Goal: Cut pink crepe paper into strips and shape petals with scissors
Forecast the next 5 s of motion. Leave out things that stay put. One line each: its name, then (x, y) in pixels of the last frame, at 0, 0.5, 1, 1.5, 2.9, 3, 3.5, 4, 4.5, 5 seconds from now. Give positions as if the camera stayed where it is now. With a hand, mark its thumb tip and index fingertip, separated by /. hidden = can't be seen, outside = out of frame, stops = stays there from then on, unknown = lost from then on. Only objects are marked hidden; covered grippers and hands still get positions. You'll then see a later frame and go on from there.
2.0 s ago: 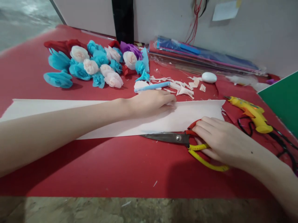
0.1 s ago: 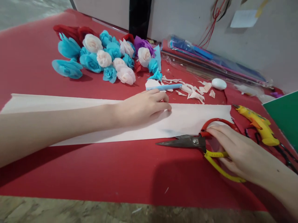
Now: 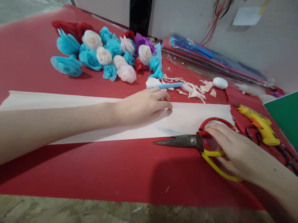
scissors with red and yellow handles: (200, 142) (193, 142) (194, 143) (196, 144) (185, 143) (185, 144) (189, 143) (176, 142) (176, 143) (182, 145)
right hand: (218, 146)/(204, 131) (211, 143)/(196, 130) (213, 143)/(199, 135) (215, 142)/(200, 135) (202, 142)/(191, 135) (202, 143)/(193, 136) (204, 146)/(194, 137) (192, 145)/(181, 134) (193, 141)/(182, 135) (201, 148)/(188, 140)

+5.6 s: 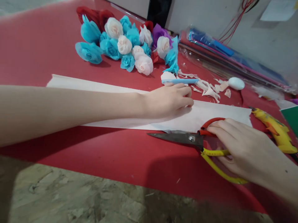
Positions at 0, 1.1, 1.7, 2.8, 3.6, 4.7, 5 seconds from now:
scissors with red and yellow handles: (199, 141) (190, 139) (190, 140) (179, 138) (176, 138) (172, 138) (171, 136)
left hand: (191, 108)/(188, 108) (165, 105)/(171, 107) stops
right hand: (215, 142)/(205, 132) (207, 138)/(196, 129) (207, 137)/(200, 137) (194, 133)/(188, 132) (193, 142)/(184, 133) (188, 135)/(184, 136) (188, 140)/(180, 132)

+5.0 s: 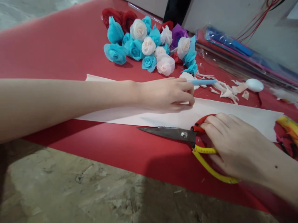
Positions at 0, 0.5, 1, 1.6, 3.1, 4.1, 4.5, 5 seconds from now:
scissors with red and yellow handles: (192, 138) (183, 134) (184, 137) (172, 133) (207, 158) (207, 159) (208, 158) (204, 157)
pale pink crepe paper strip: (177, 115) (177, 114) (177, 115) (178, 113) (205, 123) (207, 107) (208, 106) (202, 108)
left hand: (190, 106)/(192, 109) (188, 105)/(191, 108) (188, 106)/(190, 109) (188, 106)/(191, 108) (207, 108)/(204, 104) (259, 86)/(245, 87) (231, 90)/(228, 89) (191, 101)/(186, 103)
right hand: (211, 142)/(201, 134) (197, 136)/(194, 132) (200, 135)/(196, 137) (189, 135)/(186, 134) (228, 169)/(222, 157) (224, 168)/(219, 156) (225, 169)/(221, 158) (228, 167)/(215, 154)

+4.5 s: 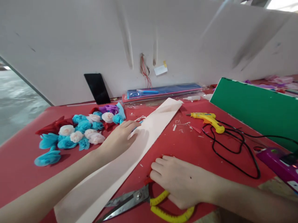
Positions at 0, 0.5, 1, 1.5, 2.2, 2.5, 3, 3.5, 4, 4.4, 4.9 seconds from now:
scissors with red and yellow handles: (146, 195) (147, 193) (158, 179) (159, 179) (158, 176) (163, 173) (164, 170) (171, 166) (164, 167) (162, 170) (157, 171)
pale pink crepe paper strip: (133, 149) (132, 151) (129, 154) (129, 155) (128, 157) (126, 158) (126, 158) (126, 157) (126, 158) (126, 158) (124, 161)
left hand: (138, 131)/(141, 128) (116, 156)/(120, 154) (118, 154)/(123, 148) (116, 154)/(123, 154) (115, 155)/(119, 151) (112, 149)/(116, 152) (119, 152)/(120, 156) (119, 152)/(120, 155) (118, 151)/(120, 154) (110, 166)/(116, 148) (107, 172)/(117, 165)
right hand: (163, 192)/(159, 184) (166, 189)/(157, 182) (177, 166)/(157, 163) (178, 165)/(159, 164) (174, 163)/(159, 163) (176, 160)/(161, 159) (177, 158)/(163, 159) (182, 155)/(167, 155) (176, 156)/(163, 157) (172, 159)/(159, 158) (168, 160)/(153, 160)

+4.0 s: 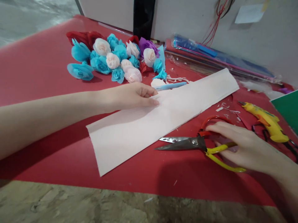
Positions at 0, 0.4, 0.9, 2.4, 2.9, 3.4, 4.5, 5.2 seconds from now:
scissors with red and yellow handles: (202, 144) (197, 144) (190, 143) (180, 141) (181, 142) (176, 145) (176, 147) (176, 148)
left hand: (161, 102)/(158, 107) (147, 113)/(156, 97) (143, 117)/(150, 116) stops
right hand: (225, 141)/(207, 133) (219, 141)/(200, 132) (211, 139)/(191, 130) (190, 133)/(183, 134) (198, 137)/(185, 135) (195, 141)/(182, 140) (191, 140)/(169, 135) (199, 140)/(170, 132)

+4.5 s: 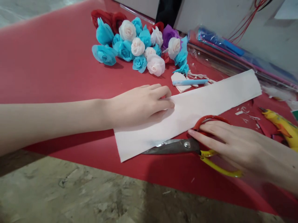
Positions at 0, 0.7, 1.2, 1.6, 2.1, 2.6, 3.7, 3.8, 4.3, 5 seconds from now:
scissors with red and yellow handles: (196, 146) (196, 147) (200, 147) (196, 145) (186, 143) (185, 144) (189, 148) (190, 149) (189, 152) (188, 151)
left hand: (168, 112)/(168, 110) (169, 110)/(169, 110) (163, 130)/(168, 122) (141, 155)/(167, 121) (142, 156)/(166, 120) (153, 138)/(167, 121) (150, 134)/(167, 121) (151, 134)/(167, 121) (147, 150)/(167, 122) (150, 138)/(167, 123)
right hand: (212, 141)/(189, 133) (222, 142)/(192, 130) (224, 144)/(195, 130) (219, 141)/(192, 128) (204, 138)/(181, 126) (202, 138)/(180, 131) (210, 140)/(186, 137) (212, 141)/(187, 138) (209, 145)/(186, 139) (209, 147)/(185, 133)

